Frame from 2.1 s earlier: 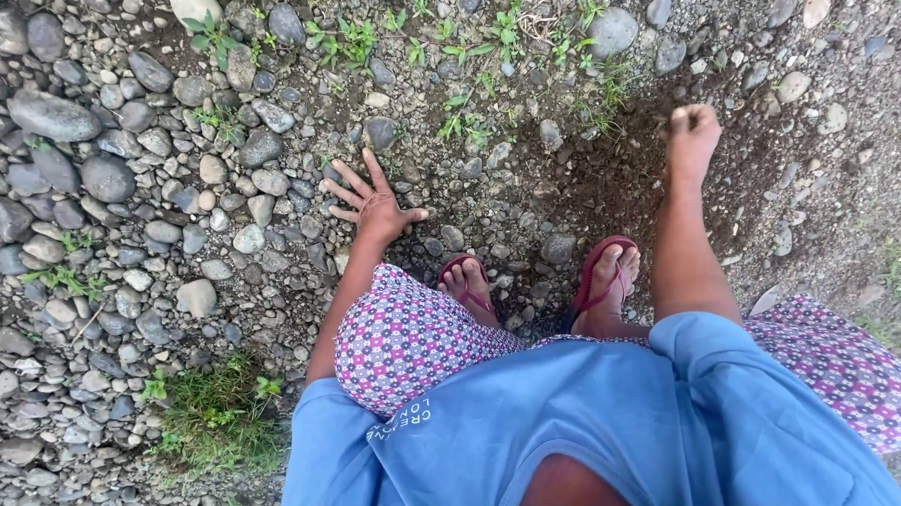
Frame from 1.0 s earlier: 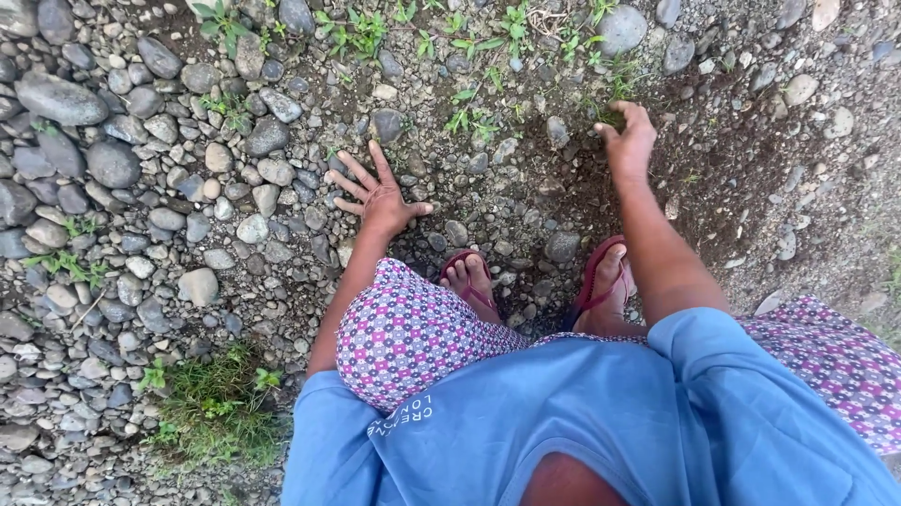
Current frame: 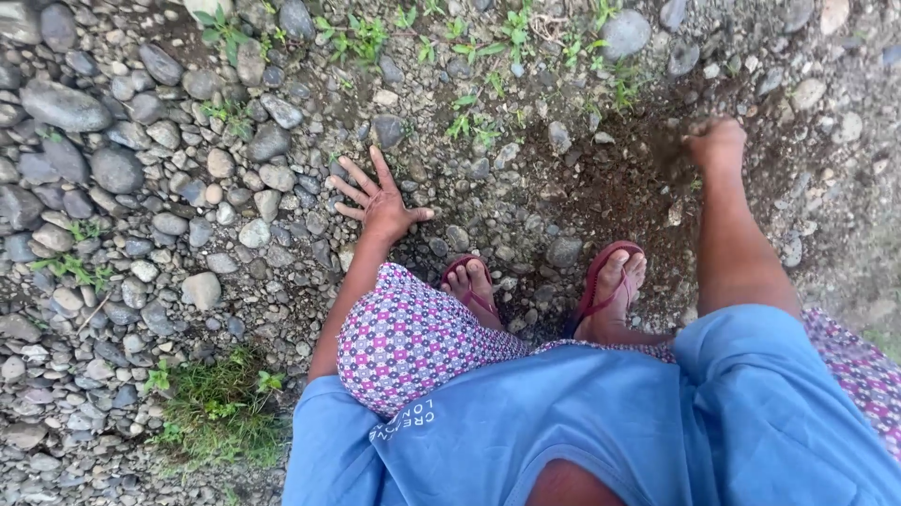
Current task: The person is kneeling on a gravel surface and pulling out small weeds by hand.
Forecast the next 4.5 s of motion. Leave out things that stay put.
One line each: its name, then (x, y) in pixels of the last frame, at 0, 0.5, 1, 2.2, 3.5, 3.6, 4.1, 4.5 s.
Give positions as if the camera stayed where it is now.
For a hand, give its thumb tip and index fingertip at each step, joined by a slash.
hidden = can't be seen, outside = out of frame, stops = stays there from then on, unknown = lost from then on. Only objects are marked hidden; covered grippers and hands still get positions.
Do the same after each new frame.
bunch of green weeds: (679, 146) (627, 94) (647, 100) (643, 96) (702, 83) (670, 76) (630, 77) (634, 85)
right hand: (688, 138)/(690, 139) (617, 102)/(630, 81) (638, 96)/(641, 98) (634, 102)/(642, 90) (694, 92)/(694, 86) (660, 84)/(663, 74) (626, 75)/(629, 86) (620, 85)/(629, 89)

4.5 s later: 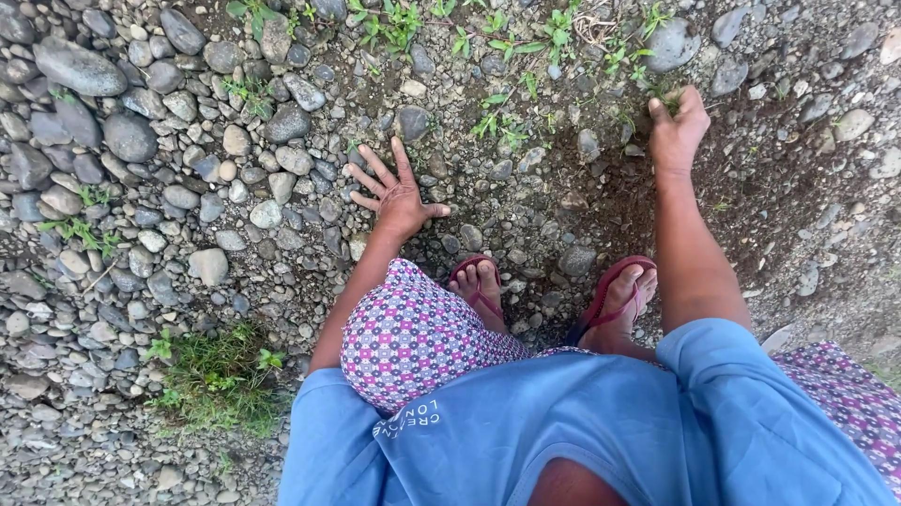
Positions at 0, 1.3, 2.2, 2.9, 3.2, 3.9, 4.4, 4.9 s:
bunch of green weeds: (670, 103) (732, 112) (677, 96) (627, 117) (637, 116) (631, 147) (664, 150) (651, 131)
right hand: (655, 101)/(665, 108) (711, 115)/(712, 108) (670, 93)/(675, 82) (619, 115)/(620, 116) (634, 115)/(629, 124) (624, 157)/(630, 134) (651, 174)/(655, 156) (627, 139)/(637, 139)

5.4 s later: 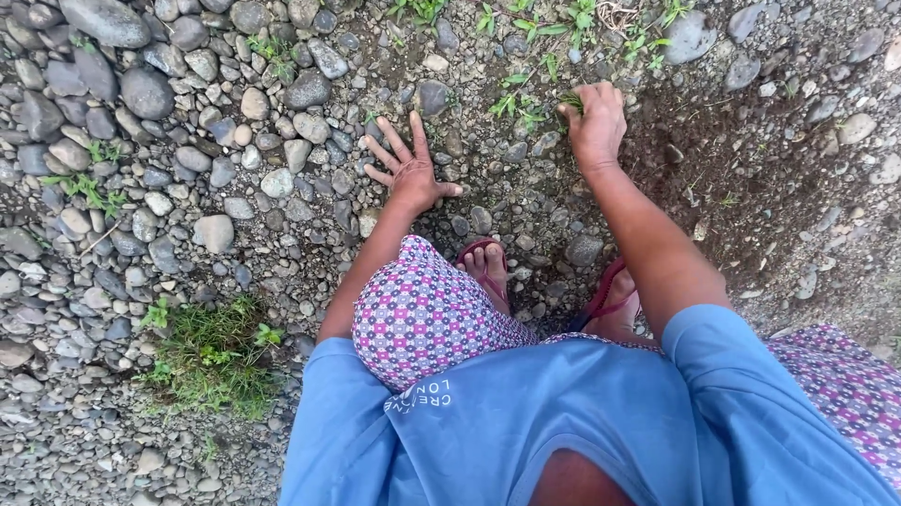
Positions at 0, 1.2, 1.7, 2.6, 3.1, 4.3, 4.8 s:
bunch of green weeds: (573, 103) (568, 133) (573, 118) (555, 113) (608, 85) (650, 59) (655, 45)
right hand: (559, 105)/(572, 99) (568, 142)/(572, 131) (568, 125)/(572, 112) (576, 115)/(562, 119) (610, 85)/(605, 90) (652, 63)/(648, 63) (669, 57)/(658, 54)

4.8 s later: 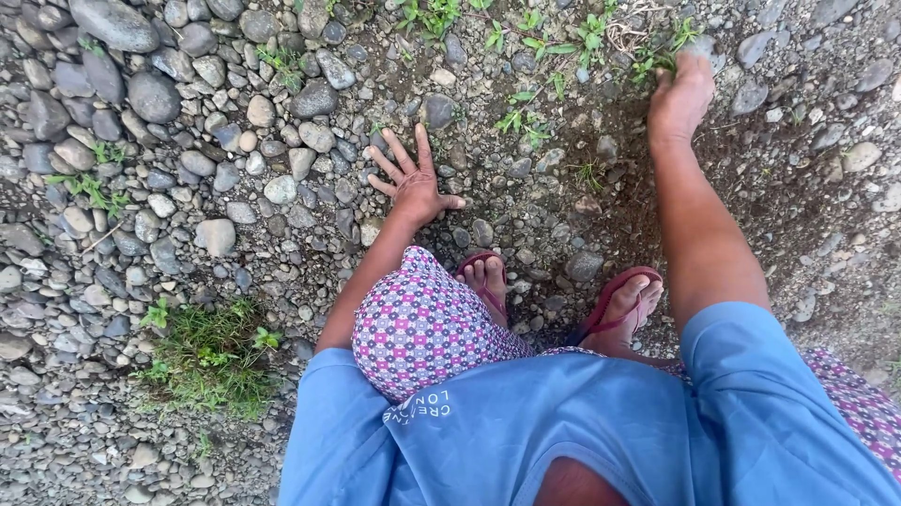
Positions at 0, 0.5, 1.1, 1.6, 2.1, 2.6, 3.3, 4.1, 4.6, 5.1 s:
bunch of green weeds: (664, 66) (700, 57) (680, 32) (695, 60) (645, 67) (587, 46) (571, 41) (557, 46) (604, 78) (624, 148)
right hand: (678, 78)/(667, 76) (708, 54)/(690, 61) (702, 40)/(681, 42) (697, 79)/(693, 68) (652, 59)/(642, 66) (599, 39)/(586, 30) (622, 45)/(591, 43) (590, 61)/(576, 55) (642, 93)/(628, 99) (637, 153)/(641, 143)

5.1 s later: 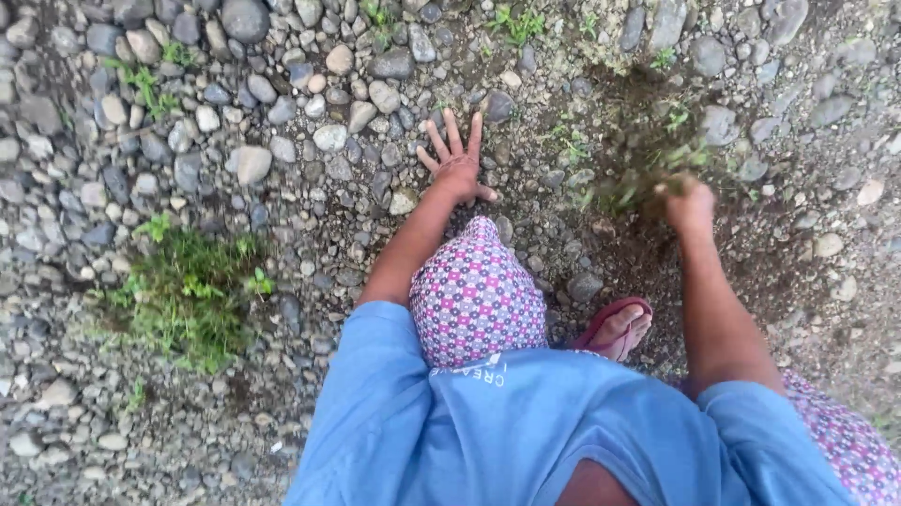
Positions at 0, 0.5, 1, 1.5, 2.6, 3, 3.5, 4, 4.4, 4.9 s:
bunch of green weeds: (648, 186) (546, 174) (224, 298) hidden hidden hidden hidden hidden hidden hidden
small leafy weed sprig: (677, 119) (677, 119) (677, 119) (679, 122) (720, 119) hidden hidden hidden hidden hidden
left hand: (493, 195)/(475, 113) (545, 232)/(535, 175) (243, 317)/(197, 307) (478, 181)/(419, 112) (478, 169)/(419, 103) stops
right hand: (658, 192)/(663, 184) (522, 190)/(528, 174) (683, 158)/(695, 142) (666, 128)/(678, 115) (706, 115)/(707, 118) (684, 106)/(689, 92) (733, 99)/(725, 99) (708, 110)/(703, 114) (701, 108)/(707, 106) (713, 119)/(706, 122)

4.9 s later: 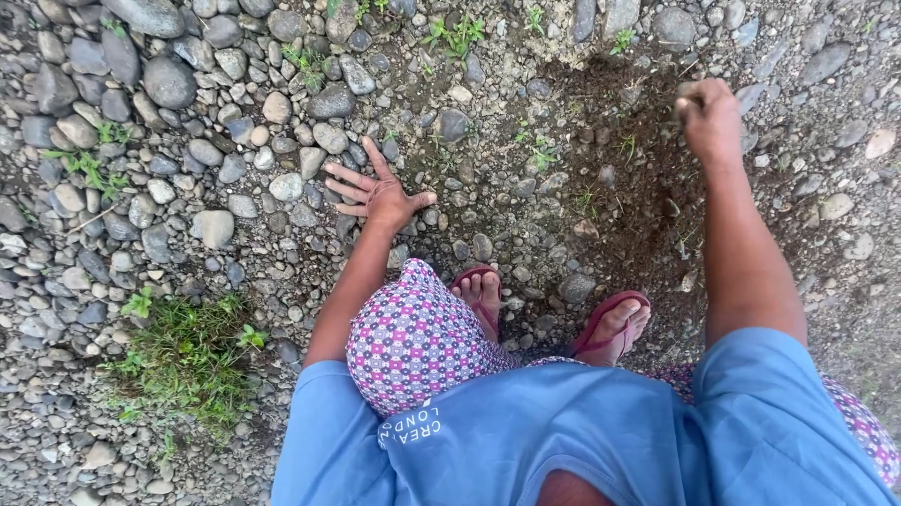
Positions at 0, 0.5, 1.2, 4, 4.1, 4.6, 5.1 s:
right hand: (686, 101)/(679, 107) (679, 126)/(671, 136) (691, 90)/(680, 98) (708, 162)/(718, 146) (682, 141)/(695, 123) (458, 206)/(445, 179) (533, 157)/(550, 146)

